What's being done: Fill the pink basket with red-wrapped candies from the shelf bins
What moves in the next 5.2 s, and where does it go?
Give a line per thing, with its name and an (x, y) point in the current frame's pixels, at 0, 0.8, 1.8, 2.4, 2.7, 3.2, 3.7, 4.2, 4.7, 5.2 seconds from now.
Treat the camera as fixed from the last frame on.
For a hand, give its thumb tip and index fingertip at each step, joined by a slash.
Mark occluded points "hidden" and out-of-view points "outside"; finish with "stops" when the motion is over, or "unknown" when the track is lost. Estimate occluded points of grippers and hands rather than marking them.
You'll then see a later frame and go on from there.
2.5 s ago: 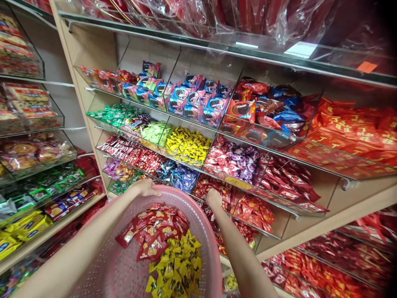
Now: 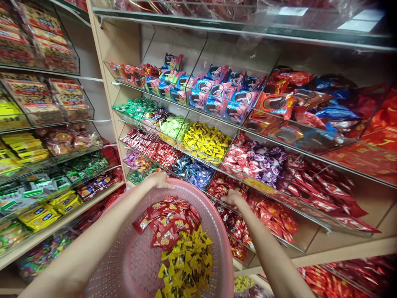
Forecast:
pink plastic basket: (166, 244) (166, 245) (167, 226) (172, 225) (176, 229) (173, 236) (171, 245) (168, 245) (168, 242) (168, 239)
handful of red-wrapped candies: (226, 199) (178, 223) hidden hidden hidden hidden hidden hidden hidden hidden
handful of red-wrapped candies: hidden hidden hidden hidden hidden (238, 193) (204, 208) (184, 208) hidden hidden
left hand: (177, 188)/(166, 185) (180, 189)/(170, 185) (179, 186)/(171, 183) (180, 188)/(172, 186) (183, 190)/(174, 188) (184, 189)/(174, 186) (185, 192)/(176, 187) (183, 191)/(174, 188) stops
right hand: (222, 199)/(227, 197) (172, 233)/(175, 220) (190, 199)/(193, 198) (227, 183)/(230, 179) (229, 185)/(228, 178) (240, 190)/(240, 191) (201, 212)/(200, 200) (185, 220)/(177, 208) (180, 215)/(177, 205) (175, 209)/(168, 206)

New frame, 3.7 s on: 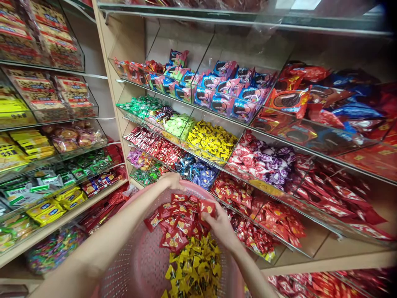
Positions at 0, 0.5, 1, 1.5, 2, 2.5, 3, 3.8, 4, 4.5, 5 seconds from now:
pink plastic basket: (174, 245) (171, 245) (171, 242) (171, 238) (173, 234) (173, 235) (173, 228) (173, 225) (171, 227) (172, 235) (171, 241)
handful of red-wrapped candies: (208, 209) (187, 208) hidden hidden hidden hidden hidden hidden hidden hidden hidden
handful of red-wrapped candies: hidden hidden hidden hidden hidden hidden hidden hidden hidden (221, 190) (212, 190)
left hand: (188, 191)/(180, 186) (186, 191)/(177, 187) (185, 190)/(177, 185) (184, 189)/(176, 185) (184, 189)/(176, 184) (186, 190)/(177, 185) (188, 187)/(177, 183) (186, 187)/(176, 183) stops
right hand: (205, 213)/(204, 201) (188, 220)/(181, 208) (184, 215)/(180, 205) (179, 209)/(172, 206) (163, 227)/(159, 224) (168, 223)/(165, 219) (169, 219)/(171, 220) (219, 186)/(228, 182) (219, 188)/(227, 182) (220, 190)/(223, 183) (208, 192)/(212, 184)

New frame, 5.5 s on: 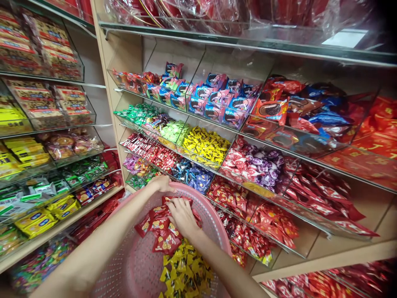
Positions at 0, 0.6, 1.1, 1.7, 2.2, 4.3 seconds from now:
pink plastic basket: (165, 246) (166, 244) (170, 243) (170, 238) (176, 241) (201, 226)
left hand: (178, 192)/(168, 189) (182, 192)/(173, 188) (185, 193)/(178, 190) (185, 192)/(177, 189) (192, 195)/(184, 192) (197, 199)/(192, 196)
right hand: (169, 215)/(167, 205) (168, 214)/(174, 202) (174, 208)/(177, 198) (157, 223)/(160, 204) (162, 244)/(164, 216) (241, 194)/(238, 188)

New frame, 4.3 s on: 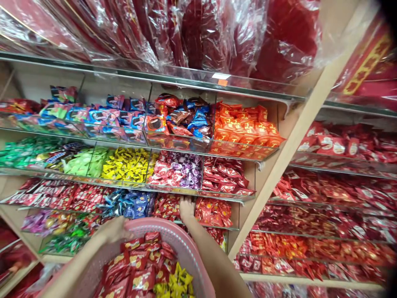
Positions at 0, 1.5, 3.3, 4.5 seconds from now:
pink plastic basket: (141, 267) (169, 288) (157, 270) (168, 281)
left hand: (131, 236)/(127, 234) (166, 226)/(160, 224) stops
right hand: (184, 204)/(182, 198) (192, 245)/(192, 233) (169, 211)/(180, 205) (177, 210)/(180, 200)

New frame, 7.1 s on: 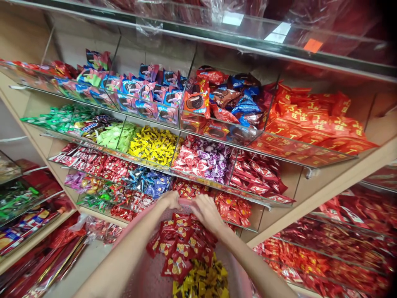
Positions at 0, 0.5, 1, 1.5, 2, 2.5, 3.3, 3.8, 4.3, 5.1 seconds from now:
pink plastic basket: (183, 255) (179, 249) (182, 257) (181, 261) (182, 258) (180, 248) (178, 250) (182, 260) (182, 259) (182, 263)
handful of red-wrapped candies: hidden hidden (195, 193) (208, 217) (200, 225) hidden hidden hidden hidden hidden
right hand: (193, 208)/(192, 204) (186, 194)/(187, 186) (193, 196)/(194, 186) (209, 224)/(207, 211) (198, 230)/(198, 221) (187, 199)/(185, 189) (185, 202)/(185, 192) (199, 204)/(199, 195) (195, 216)/(191, 216) (201, 213)/(201, 211)

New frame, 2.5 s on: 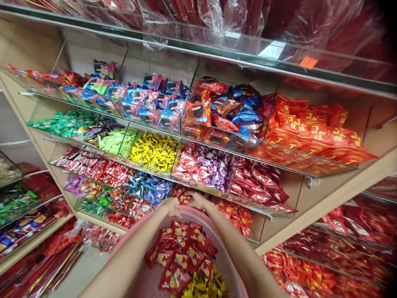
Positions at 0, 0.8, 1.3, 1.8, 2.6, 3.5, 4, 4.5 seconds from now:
pink plastic basket: (179, 258) (177, 261) (181, 271) (181, 270) (181, 275) (180, 273) (179, 264) (179, 260)
right hand: (188, 206)/(186, 195) (185, 209)/(185, 198) (200, 212)/(199, 202) (195, 224)/(191, 224) (201, 222)/(201, 219) (207, 228)/(209, 227) (202, 222)/(201, 220) (199, 205)/(200, 197)

